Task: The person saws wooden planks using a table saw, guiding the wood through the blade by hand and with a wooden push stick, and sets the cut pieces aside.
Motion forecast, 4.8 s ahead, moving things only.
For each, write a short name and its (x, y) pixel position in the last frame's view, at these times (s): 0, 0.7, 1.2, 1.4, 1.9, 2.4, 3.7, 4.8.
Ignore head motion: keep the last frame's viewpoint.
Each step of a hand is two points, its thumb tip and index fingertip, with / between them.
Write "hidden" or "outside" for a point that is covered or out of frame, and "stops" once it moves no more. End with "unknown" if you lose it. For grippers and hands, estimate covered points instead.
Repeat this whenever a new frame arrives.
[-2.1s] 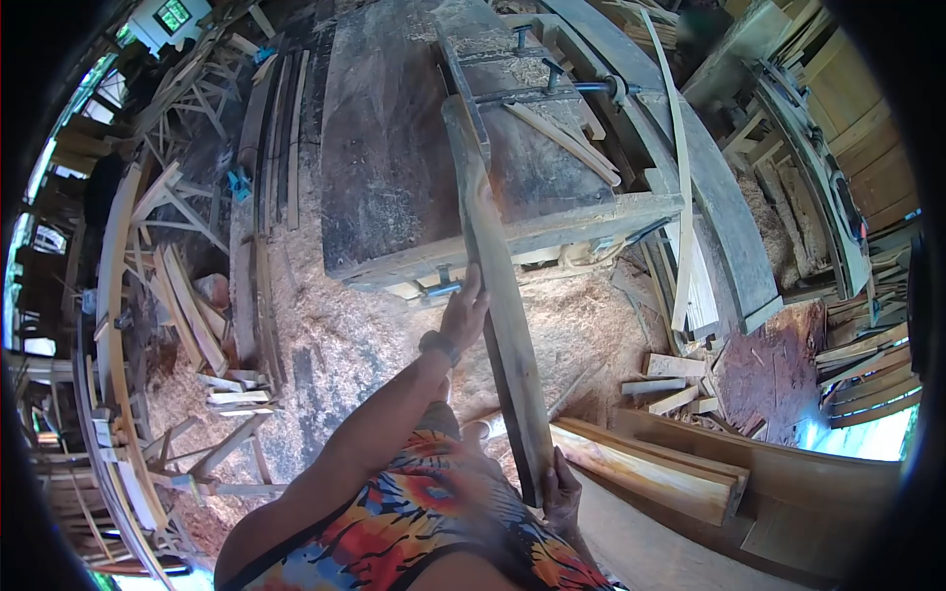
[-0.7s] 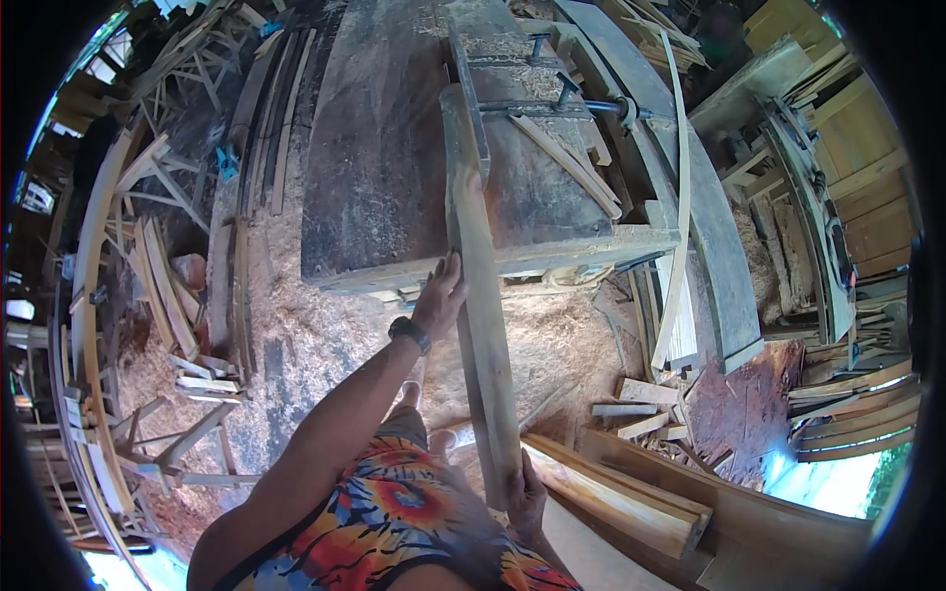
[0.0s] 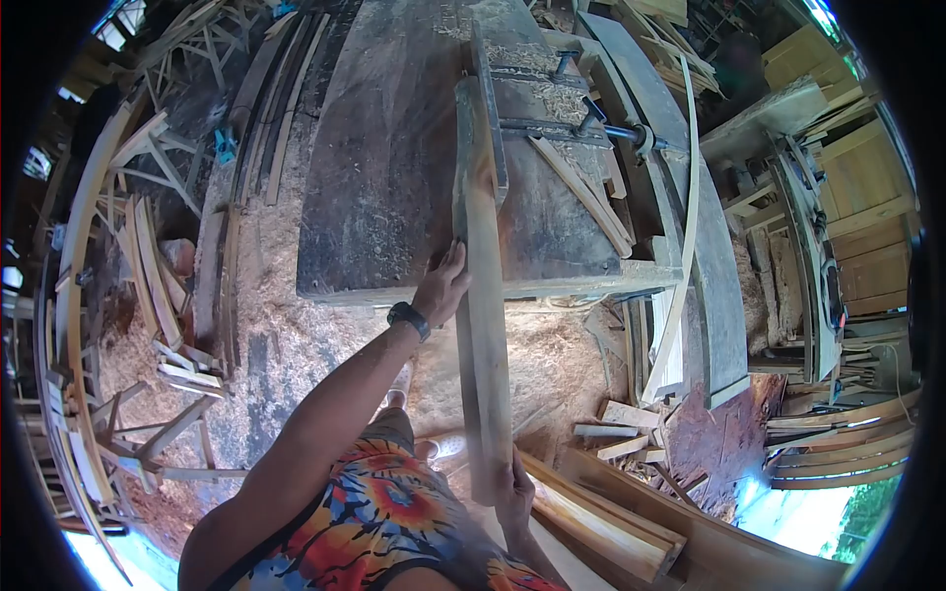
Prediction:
long wooden plank with dark rough edge: (482, 251) (477, 202) (474, 171) (474, 161) (471, 136) (471, 115) (464, 83) (469, 102)
left hand: (468, 274)/(459, 243) (466, 221)/(458, 194) (462, 187)/(457, 167) (460, 175)/(457, 157) (458, 155)/(456, 136) (457, 134)/(456, 115) (449, 175)/(454, 147) (461, 213)/(457, 187)
right hand: (509, 464)/(512, 446) (507, 409)/(510, 394) (505, 366)/(508, 353) (504, 349)/(508, 340) (502, 312)/(503, 305) (507, 279)/(509, 280) (529, 210)/(521, 214) (565, 201)/(583, 190)

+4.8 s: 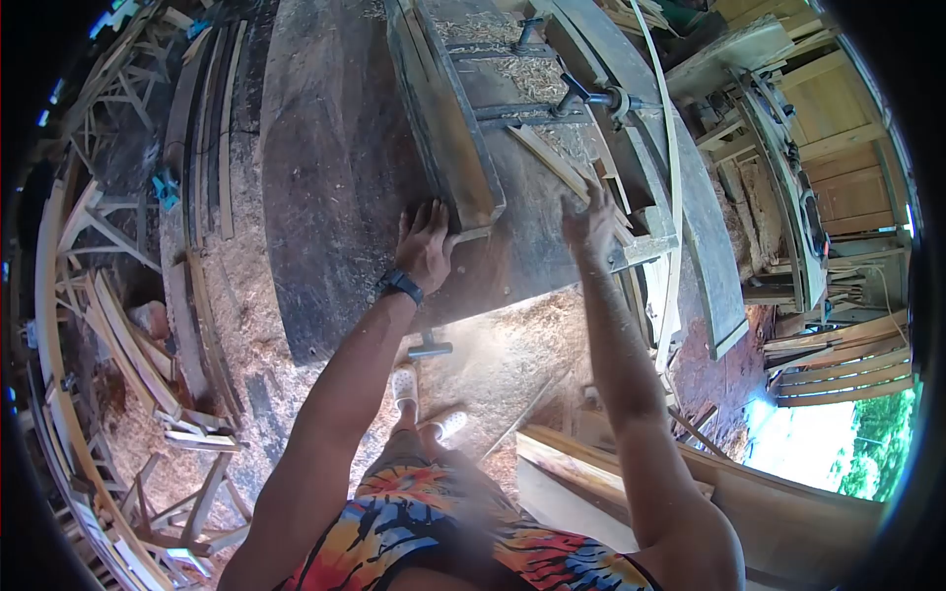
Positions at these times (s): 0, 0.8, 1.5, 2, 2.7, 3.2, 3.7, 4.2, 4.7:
long wooden plank with dark rough edge: (438, 103) (432, 92) (408, 68) (436, 151) (439, 161) (413, 60) (407, 52) (392, 36) (396, 34)
short wooden push stick: (562, 170) (577, 203) (496, 212) (482, 198) (493, 211) (481, 181) (468, 153) (462, 140) (451, 120)
left hand: (453, 237)/(442, 206) (441, 205)/(431, 176) (434, 172)/(426, 147) (431, 166)/(428, 140) (430, 175)/(426, 148) (426, 162)/(422, 133) (420, 141)/(417, 115) unknown
right hand: (565, 202)/(580, 185) (619, 300)/(613, 254) (541, 287)/(532, 229) (533, 276)/(521, 224) (527, 273)/(514, 223) (516, 252)/(513, 211) (510, 220)/(502, 179) (501, 209)/(493, 166) (487, 179)/(480, 139)

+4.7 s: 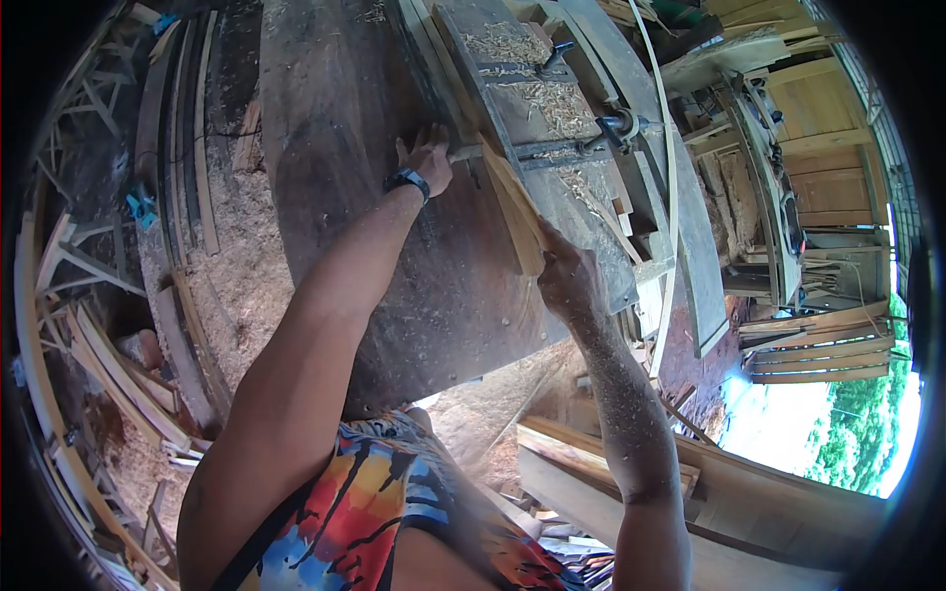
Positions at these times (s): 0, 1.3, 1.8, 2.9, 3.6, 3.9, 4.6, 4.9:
long wooden plank with dark rough edge: (435, 62) outside outside (293, 183) stops
short wooden push stick: (517, 195) (388, 15) (348, 77) (433, 467) (317, 460) (275, 452) (239, 445) (259, 448)
narrow pale sawn wood strip: hidden outside (373, 1) (359, 242) (218, 261) (185, 416) (193, 463) (198, 456)
left hand: (446, 152)/(440, 125) (354, 19)/(327, 19) (325, 71)/(303, 54) (377, 477)/(375, 475) (302, 528)/(289, 511) (280, 551)/(271, 549) (204, 489)/(210, 497) (209, 449)/(209, 446)
right hand: (553, 261)/(545, 217) (403, 25)/(407, 24) (355, 107)/(357, 114) (460, 517)/(461, 501) (358, 494)/(368, 495) (317, 490)/(326, 491) (291, 494)/(296, 489) (310, 510)/(314, 500)

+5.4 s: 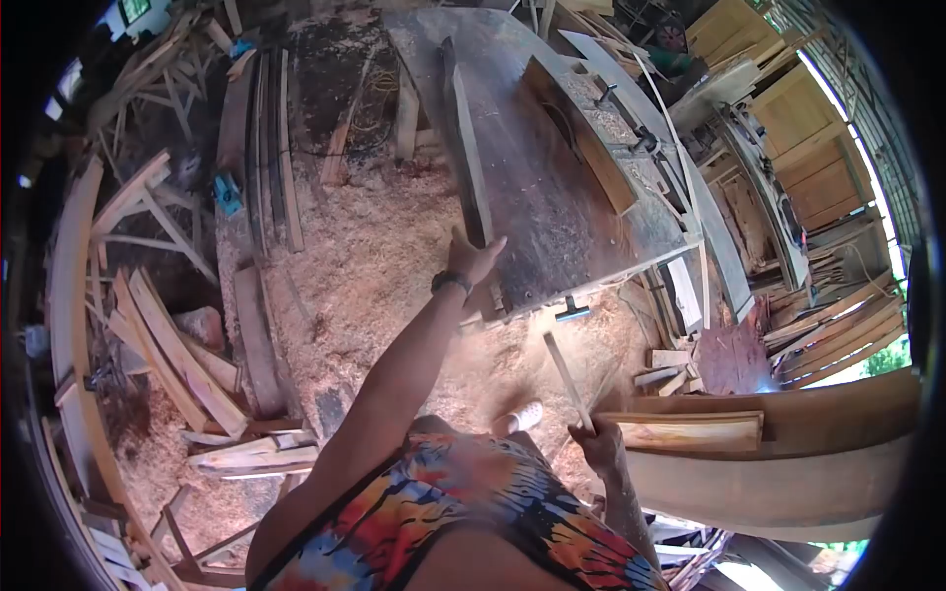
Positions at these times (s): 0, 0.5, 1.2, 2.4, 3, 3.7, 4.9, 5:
long wooden plank with dark rough edge: (466, 145) (534, 235) (614, 306) (615, 281) (612, 252) (593, 233) (566, 192) (566, 190)
short wooden push stick: (569, 384) (662, 335) (709, 437) (712, 393) (703, 365) (699, 334) (677, 272) (674, 269)
left hand: (501, 242)/(449, 230) (638, 355)/(609, 352) (657, 350)/(637, 320) (669, 328)/(655, 296) unknown
right hand: (573, 428)/(585, 436) (653, 369)/(632, 368) (678, 469)/(680, 449) (685, 422)/(682, 413) (677, 396)/(673, 390) (675, 364)/(670, 364) (657, 303)/(653, 303) (656, 300)/(652, 299)

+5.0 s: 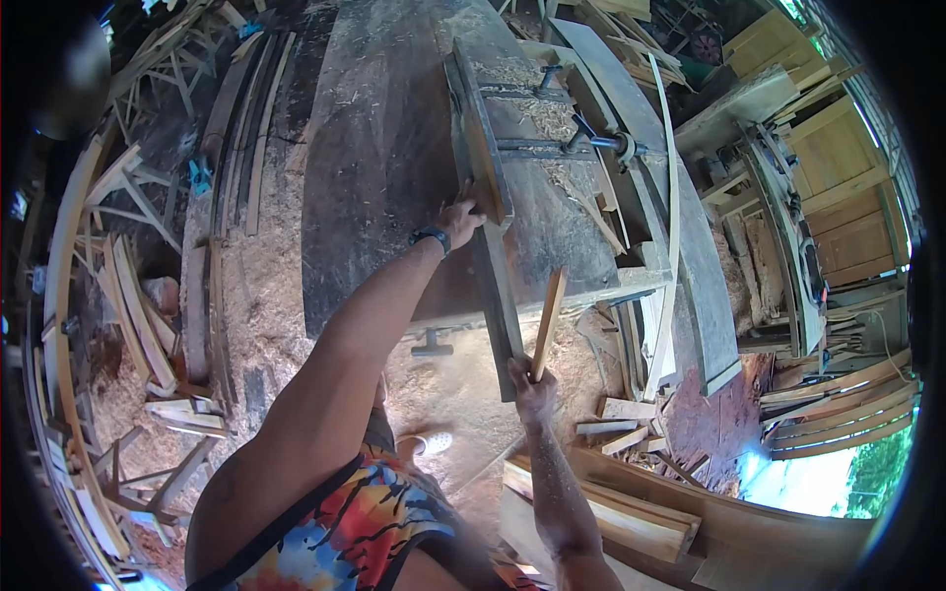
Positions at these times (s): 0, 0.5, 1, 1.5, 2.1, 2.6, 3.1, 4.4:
long wooden plank with dark rough edge: (480, 197) (477, 199) (469, 171) (465, 152) (466, 139) (464, 135) (462, 131) (454, 107)
short wooden push stick: (547, 325) (548, 319) (541, 291) (527, 235) (533, 217) (542, 213) stops
left hand: (484, 218)/(478, 190) (491, 257)/(475, 227) (485, 226)/(470, 201) (481, 197)/(464, 177) (488, 220)/(471, 196) unknown
right hand: (512, 363)/(519, 359) (513, 357)/(519, 356) (511, 319)/(517, 326) (506, 276)/(519, 296) (513, 257)/(528, 277) (522, 280)/(522, 250) (509, 280)/(498, 256) (479, 213)/(478, 204)

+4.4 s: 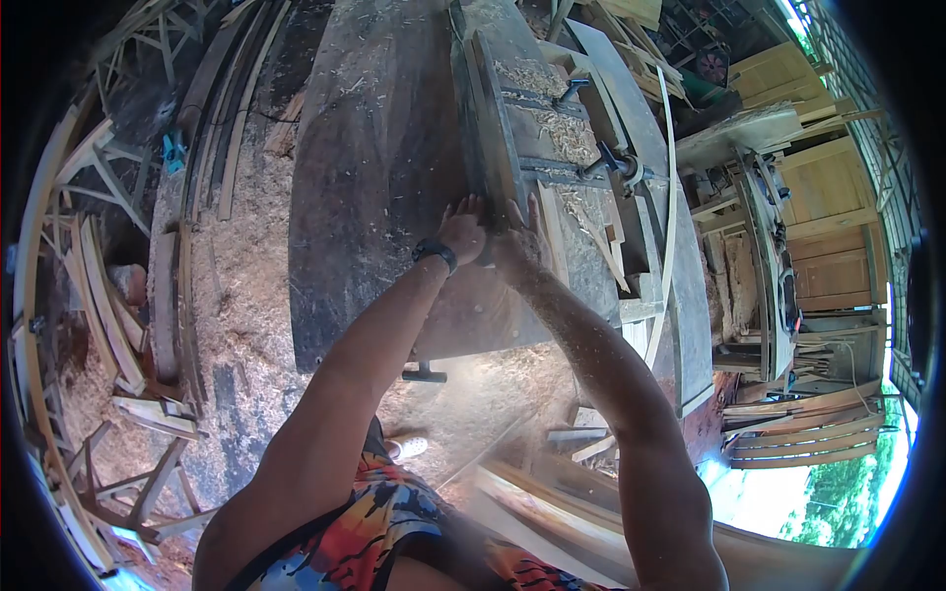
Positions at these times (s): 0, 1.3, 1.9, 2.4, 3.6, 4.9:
long wooden plank with dark rough edge: (477, 118) (479, 131) (473, 124) (495, 104) (701, 391) (516, 373)
left hand: (480, 229)/(477, 197) (486, 253)/(481, 205) (481, 281)/(488, 241) (524, 272)/(529, 200) (734, 490)/(737, 435) (520, 404)/(488, 370)
right hand: (495, 247)/(493, 234) (502, 270)/(499, 268) (486, 272)/(502, 277) (540, 236)/(562, 242) (496, 542)/(542, 499) (522, 558)/(542, 542)

